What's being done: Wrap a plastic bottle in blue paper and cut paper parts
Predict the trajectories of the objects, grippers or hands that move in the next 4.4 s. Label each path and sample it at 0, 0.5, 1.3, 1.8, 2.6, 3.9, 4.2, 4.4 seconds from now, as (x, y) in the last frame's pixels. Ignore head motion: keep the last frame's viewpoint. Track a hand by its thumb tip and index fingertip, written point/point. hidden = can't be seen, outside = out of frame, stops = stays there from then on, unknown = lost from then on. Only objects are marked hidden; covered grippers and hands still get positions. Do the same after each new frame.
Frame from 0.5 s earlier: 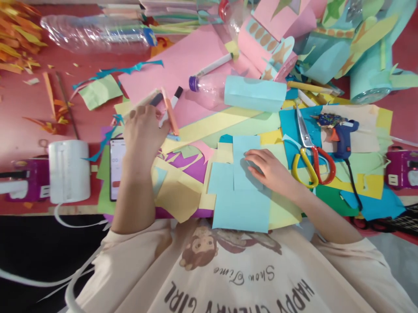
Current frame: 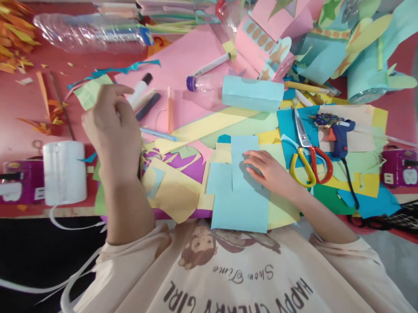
white marker with black tip: (136, 95) (250, 180) (260, 185) (289, 154) (263, 147) (254, 155) (255, 154) (258, 151)
black marker cap: (148, 79) (248, 154) (219, 133) (203, 121) stops
left hand: (124, 105)/(136, 90) (241, 192)/(245, 183) (238, 183)/(237, 176) (237, 179)/(248, 161) (252, 208)/(267, 183) stops
right hand: (249, 168)/(243, 166) (246, 185)/(239, 179) (255, 185)/(245, 186) (307, 154)/(281, 145) (249, 143)/(250, 147) (239, 152)/(242, 158) (242, 150)/(243, 156) (244, 148)/(246, 153)

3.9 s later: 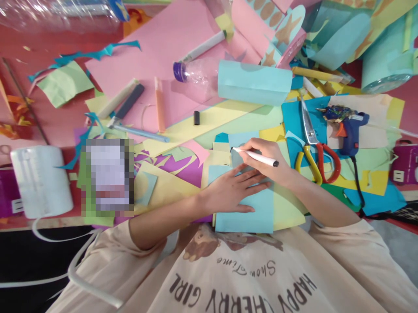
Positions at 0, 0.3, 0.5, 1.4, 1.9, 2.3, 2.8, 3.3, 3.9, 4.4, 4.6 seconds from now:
folded light blue paper piece: (239, 159) (241, 158) (242, 158) (245, 157) (246, 157) (246, 157) (246, 160) (246, 164) stops
white marker with black tip: (257, 156) (258, 155) (262, 152) (273, 148) (278, 146) (283, 144) (285, 143) (293, 136) (276, 135) (264, 146) (261, 148)
black marker cap: (197, 117) (197, 117) (197, 117) (197, 117) (197, 117) (197, 117) (197, 117) (197, 117) (221, 135) (233, 149) (232, 150)
right hand: (240, 153)/(242, 159) (242, 151)/(244, 156) (246, 148)/(247, 153) (255, 142)/(264, 150) (262, 142)/(270, 150) (265, 144)/(275, 150) (270, 144)/(281, 150) (273, 131)/(273, 134) (276, 128)/(270, 134) (261, 141)/(256, 146) (257, 144)/(255, 149)

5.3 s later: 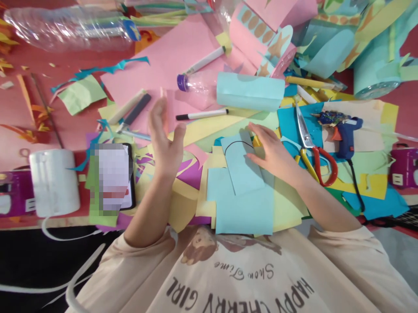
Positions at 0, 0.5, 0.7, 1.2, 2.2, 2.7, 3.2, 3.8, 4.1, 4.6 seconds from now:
folded light blue paper piece: (242, 163) (240, 170) (237, 160) (235, 157) (228, 154) (227, 154) (229, 156) stops
red and yellow scissors: (308, 146) (308, 146) (308, 146) (308, 147) (315, 166) (271, 178) (265, 174) (263, 172) (265, 174) (268, 176)
left hand: (186, 124)/(172, 103) (214, 145)/(219, 132) (222, 154)/(228, 132) (231, 148)/(232, 153) (226, 148)/(227, 152) (223, 148)/(222, 152) (226, 149)/(225, 155) (226, 149)/(226, 156) (227, 150)/(227, 157) (226, 152)/(223, 158)
right hand: (250, 152)/(245, 127) (254, 148)/(247, 140) (258, 143)/(258, 134) (308, 156)/(311, 144) (340, 189)/(296, 171) (283, 195)/(264, 186) (277, 194)/(258, 183) (276, 192)/(258, 185) unknown

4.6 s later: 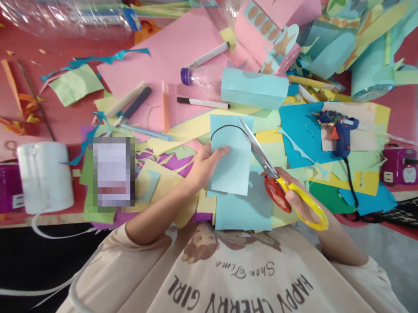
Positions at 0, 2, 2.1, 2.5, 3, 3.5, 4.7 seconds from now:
folded light blue paper piece: (231, 154) (233, 163) (233, 163) (227, 165) (236, 139) (239, 137) (218, 151)
red and yellow scissors: (271, 171) hidden hidden (274, 177) (281, 163) (280, 164) (274, 171)
left hand: (230, 148)/(226, 154) (233, 156)/(227, 165) (233, 156)/(228, 164) (232, 157)/(227, 162) (195, 120)/(231, 129) (233, 149)/(239, 159) (215, 164)/(211, 180)

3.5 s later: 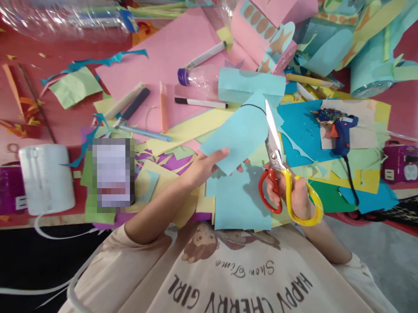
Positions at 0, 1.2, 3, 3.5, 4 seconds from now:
folded light blue paper piece: (236, 136) (216, 151) (203, 152) (203, 151) (204, 142)
red and yellow scissors: (278, 163) (270, 169) (263, 170) stops
left hand: (230, 148)/(238, 158) (213, 164)/(209, 180) (230, 160)/(230, 178) (227, 160)/(226, 178) (223, 160)/(225, 176)
right hand: (305, 177)/(266, 171) (299, 190)/(260, 179) (293, 186)/(256, 186) (287, 191)/(255, 182) (288, 192)/(255, 182)

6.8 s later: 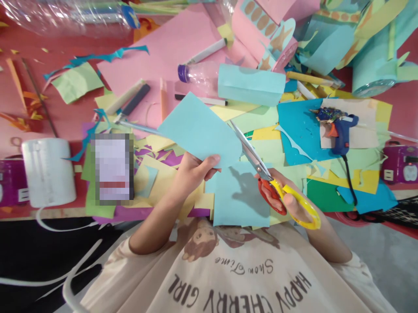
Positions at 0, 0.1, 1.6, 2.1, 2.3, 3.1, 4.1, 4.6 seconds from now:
folded light blue paper piece: (200, 131) (200, 131) (194, 131) (182, 103) (230, 121) (240, 140) (245, 145) (241, 115)
red and yellow scissors: hidden hidden (289, 156) (286, 148) (286, 162) stops
left hand: (217, 158)/(207, 171) (217, 158)/(205, 171) (206, 153)/(199, 166) (195, 137)/(190, 140) (231, 145)/(229, 138) (239, 150)/(236, 133) (224, 137)/(229, 122) (226, 135)/(224, 127)

